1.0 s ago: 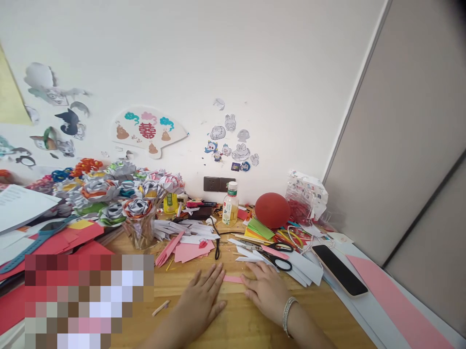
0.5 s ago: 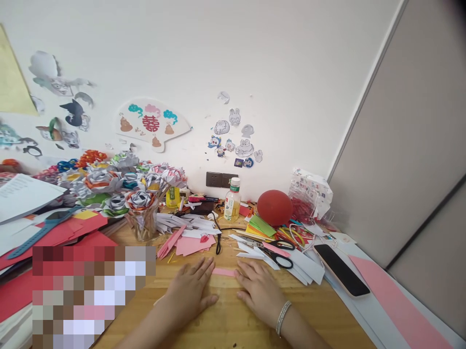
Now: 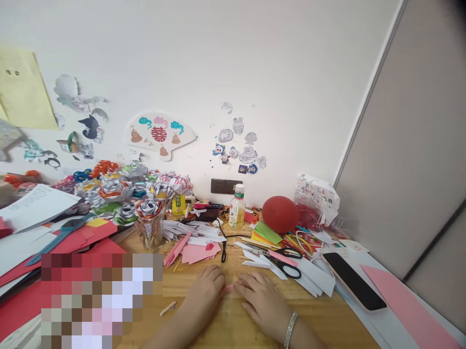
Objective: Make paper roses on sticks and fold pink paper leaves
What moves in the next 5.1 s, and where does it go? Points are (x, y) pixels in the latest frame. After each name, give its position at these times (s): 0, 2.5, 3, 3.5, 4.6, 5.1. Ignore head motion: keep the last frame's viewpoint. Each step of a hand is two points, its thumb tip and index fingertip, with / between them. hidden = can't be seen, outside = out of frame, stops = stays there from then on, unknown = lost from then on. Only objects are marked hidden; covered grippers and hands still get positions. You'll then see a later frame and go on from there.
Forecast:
stack of small pink paper sheets: (199, 253) (213, 242) (225, 251) (246, 273) (250, 266) (250, 267)
left hand: (227, 286)/(225, 290) (200, 248)/(205, 247) (210, 246)/(212, 252) (239, 266)/(236, 258) (228, 270)/(239, 253) (224, 266)/(226, 261)
right hand: (242, 304)/(232, 286) (259, 283)/(246, 276) (253, 284)/(249, 252) (257, 285)/(252, 256) (265, 269)/(253, 262) (260, 281)/(250, 274)

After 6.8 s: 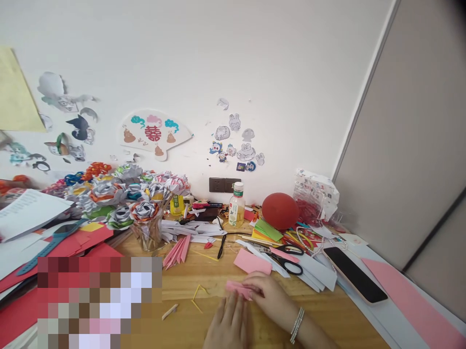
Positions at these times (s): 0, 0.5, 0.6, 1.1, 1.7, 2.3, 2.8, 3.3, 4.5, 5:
pink paper sheet for a leaf: (240, 290) (243, 293) (243, 293) (242, 294) (245, 294) (243, 288) (242, 305) (236, 297) (236, 290) (236, 291)
left hand: (247, 323)/(247, 302) (246, 323)/(246, 300) (245, 326)/(247, 300) (245, 329)/(247, 300) (236, 333)/(243, 301) (227, 290)/(235, 284) (240, 300)/(238, 309) (233, 311)/(229, 327) (232, 301)/(234, 306) (236, 298)/(233, 302)
right hand: (251, 292)/(237, 293) (250, 293)/(239, 292) (248, 293)/(240, 293) (247, 292)/(240, 293) (258, 298)/(254, 280) (251, 297)/(247, 284) (248, 295)/(241, 300) (247, 319)/(241, 314) (237, 304)/(238, 299) (238, 302)/(239, 302)

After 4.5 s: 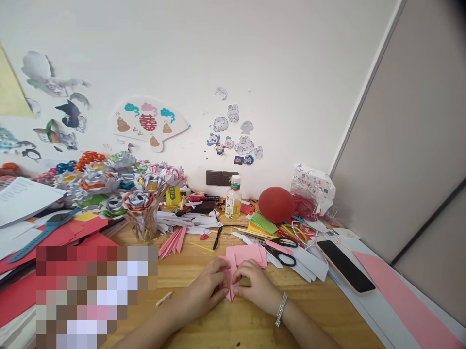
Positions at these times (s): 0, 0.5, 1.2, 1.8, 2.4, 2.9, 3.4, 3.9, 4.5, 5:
pink paper sheet for a leaf: (230, 279) (230, 280) (230, 280) (227, 276) (231, 293) (245, 299) (233, 293) stops
left hand: (225, 290)/(227, 295) (230, 287)/(226, 291) (226, 289)/(224, 287) (218, 283)/(219, 275) (212, 294)/(238, 278) (220, 309)/(238, 309) (230, 308)/(227, 313) (232, 305)/(229, 310) (230, 315)/(223, 311) (234, 310)/(225, 309)
right hand: (231, 293)/(232, 288) (231, 291)/(233, 291) (240, 283)/(234, 282) (234, 295)/(232, 277) (246, 269)/(235, 271) (251, 275)/(245, 277) (241, 313)/(234, 308) (237, 330)/(231, 310) (236, 315)/(237, 304) (233, 308)/(236, 300)

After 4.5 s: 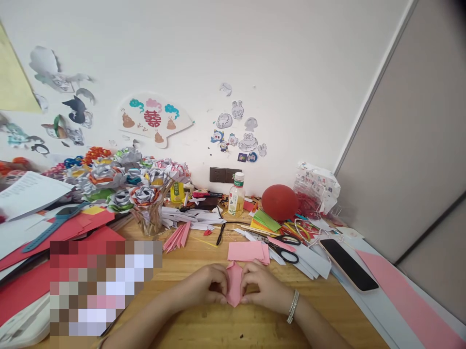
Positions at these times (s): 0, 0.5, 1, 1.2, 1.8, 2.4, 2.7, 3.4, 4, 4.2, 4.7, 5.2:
pink paper sheet for a leaf: (234, 284) (236, 285) (235, 283) (234, 284) (236, 285) (234, 284) (236, 284) (241, 278) (238, 273) (238, 271) (239, 269) (239, 265)
left hand: (234, 308)/(227, 304) (237, 303)/(228, 302) (233, 296)/(227, 296) (232, 294)/(227, 293) (232, 296)/(227, 294) (231, 295)/(222, 287) (221, 272)/(233, 265) (222, 280)/(238, 270) (228, 276)/(224, 285) (224, 274)/(224, 283) (227, 270)/(228, 276) (232, 273)/(238, 271)
right hand: (239, 308)/(240, 298) (236, 302)/(239, 294) (237, 296)/(240, 294) (238, 294)/(240, 293) (249, 324)/(232, 318) (244, 323)/(230, 316) (248, 314)/(236, 314) (246, 297)/(249, 290) (251, 278)/(252, 282) (251, 276)/(251, 279) (251, 270)/(249, 275) (249, 268)/(250, 275)

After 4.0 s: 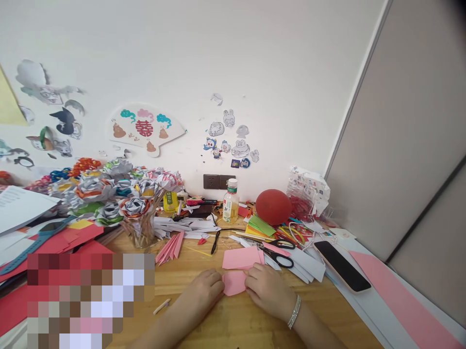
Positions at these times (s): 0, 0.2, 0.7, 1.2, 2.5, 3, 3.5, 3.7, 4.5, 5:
pink paper sheet for a leaf: (234, 282) (234, 280) (234, 278) (234, 274) (233, 278) (233, 279) (234, 279) (225, 293) (231, 287) (229, 285)
left hand: (223, 286)/(220, 296) (219, 285)/(220, 294) (222, 280)/(223, 287) (228, 283)/(234, 280) (215, 298)/(220, 294) (214, 297)/(220, 291) (215, 294)/(220, 289) (218, 289)/(217, 284) (210, 286)/(213, 288) (216, 286)/(217, 295)
right hand: (247, 287)/(248, 291) (247, 285)/(247, 288) (247, 278)/(245, 284) (245, 277)/(246, 283) (247, 275)/(249, 284) (249, 282)/(248, 281) (249, 281)/(243, 283) (239, 324)/(228, 317) (241, 289)/(242, 285) (238, 291)/(242, 289)

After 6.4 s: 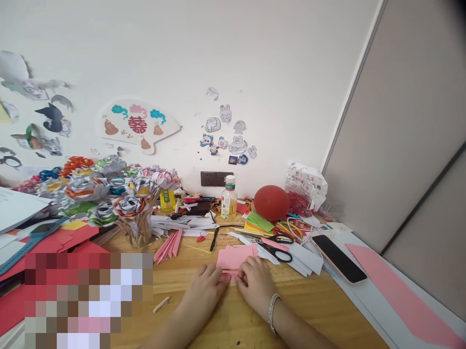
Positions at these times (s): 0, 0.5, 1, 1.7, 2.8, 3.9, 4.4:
left hand: (222, 286)/(227, 281) (208, 289)/(214, 293) unknown
right hand: (239, 276)/(240, 281) (240, 277)/(242, 278) (234, 281)/(237, 283) (225, 297)/(220, 278) (240, 282)/(234, 277) (238, 278)/(241, 282) (238, 277)/(242, 282)

